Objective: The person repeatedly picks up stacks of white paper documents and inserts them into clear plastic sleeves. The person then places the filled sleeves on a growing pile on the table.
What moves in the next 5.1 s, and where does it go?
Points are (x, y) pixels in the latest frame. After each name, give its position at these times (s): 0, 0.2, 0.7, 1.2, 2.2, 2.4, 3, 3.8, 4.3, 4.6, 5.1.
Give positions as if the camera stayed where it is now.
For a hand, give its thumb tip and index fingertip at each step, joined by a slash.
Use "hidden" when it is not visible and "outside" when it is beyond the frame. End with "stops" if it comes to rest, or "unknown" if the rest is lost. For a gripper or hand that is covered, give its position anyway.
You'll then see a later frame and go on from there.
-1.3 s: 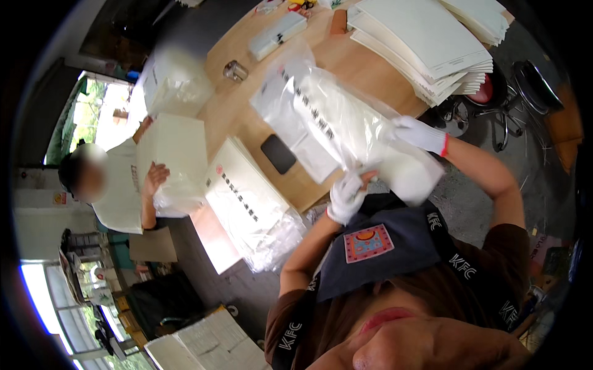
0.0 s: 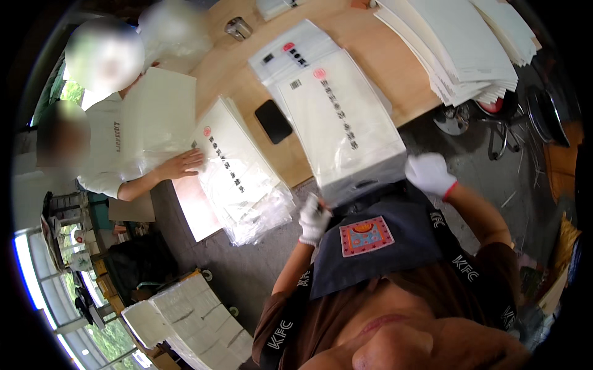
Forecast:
clear printed plastic sleeve: (341, 125) (343, 127) (263, 142) (231, 170) stops
white paper document: (339, 116) (340, 120) (260, 131) (229, 162) stops
clear printed plastic sleeve: (292, 57) (292, 57) (292, 57) (292, 57) (325, 80) (322, 82) (349, 105) (349, 81) (335, 93) (333, 104) (335, 85)
white paper document: (459, 37) (459, 37) (459, 37) (459, 37) (459, 37) (459, 37) (459, 37) (452, 66) (430, 64) (384, 91) (360, 105)
left hand: (326, 205)/(322, 204) (322, 190)/(324, 187) (256, 209)/(253, 200) (228, 220)/(231, 218) (337, 105)/(337, 107) (317, 78)/(319, 78) (403, 157)/(415, 150) (411, 66)/(416, 66) (415, 128)/(415, 96) (311, 61)/(318, 43) (376, 142)/(392, 130)
right hand: (410, 168)/(417, 169) (416, 158)/(418, 162) (331, 163)/(328, 163) (271, 183)/(274, 183) (351, 119)/(348, 121) (339, 98)/(344, 102) (350, 116)/(348, 115) (431, 132)/(433, 111) (425, 103)/(425, 95) (431, 134)/(433, 123) (363, 115)/(369, 101)

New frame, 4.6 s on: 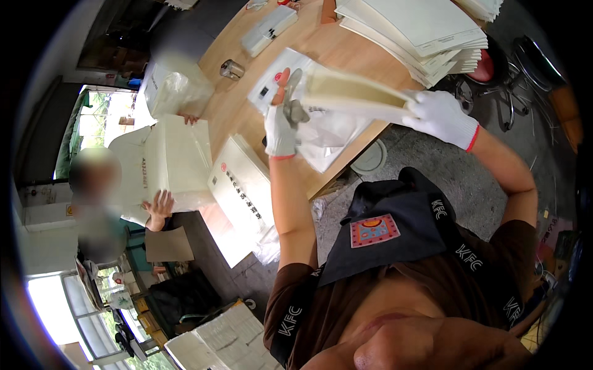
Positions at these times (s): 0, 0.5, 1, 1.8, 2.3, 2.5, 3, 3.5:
clear printed plastic sleeve: (313, 120) (315, 102) (323, 133) (332, 136) (304, 148) (251, 185) (248, 202) (248, 202)
white paper document: (357, 94) (343, 114) (340, 141) (328, 131) (296, 140) (243, 178) (241, 195) (241, 195)
left hand: (283, 89)/(288, 71) (363, 143)/(374, 128) (374, 169)/(375, 164) (339, 213)/(336, 212) (300, 204)/(293, 200) (252, 240)/(249, 237) (274, 198)/(261, 190) (333, 129)/(334, 128)
right hand: (410, 120)/(410, 109) (350, 122)/(353, 107) (374, 120)/(373, 110) (408, 160)/(416, 159) (361, 156)/(357, 156) (300, 181)/(306, 183) (341, 200)/(343, 200) (372, 160)/(371, 162)

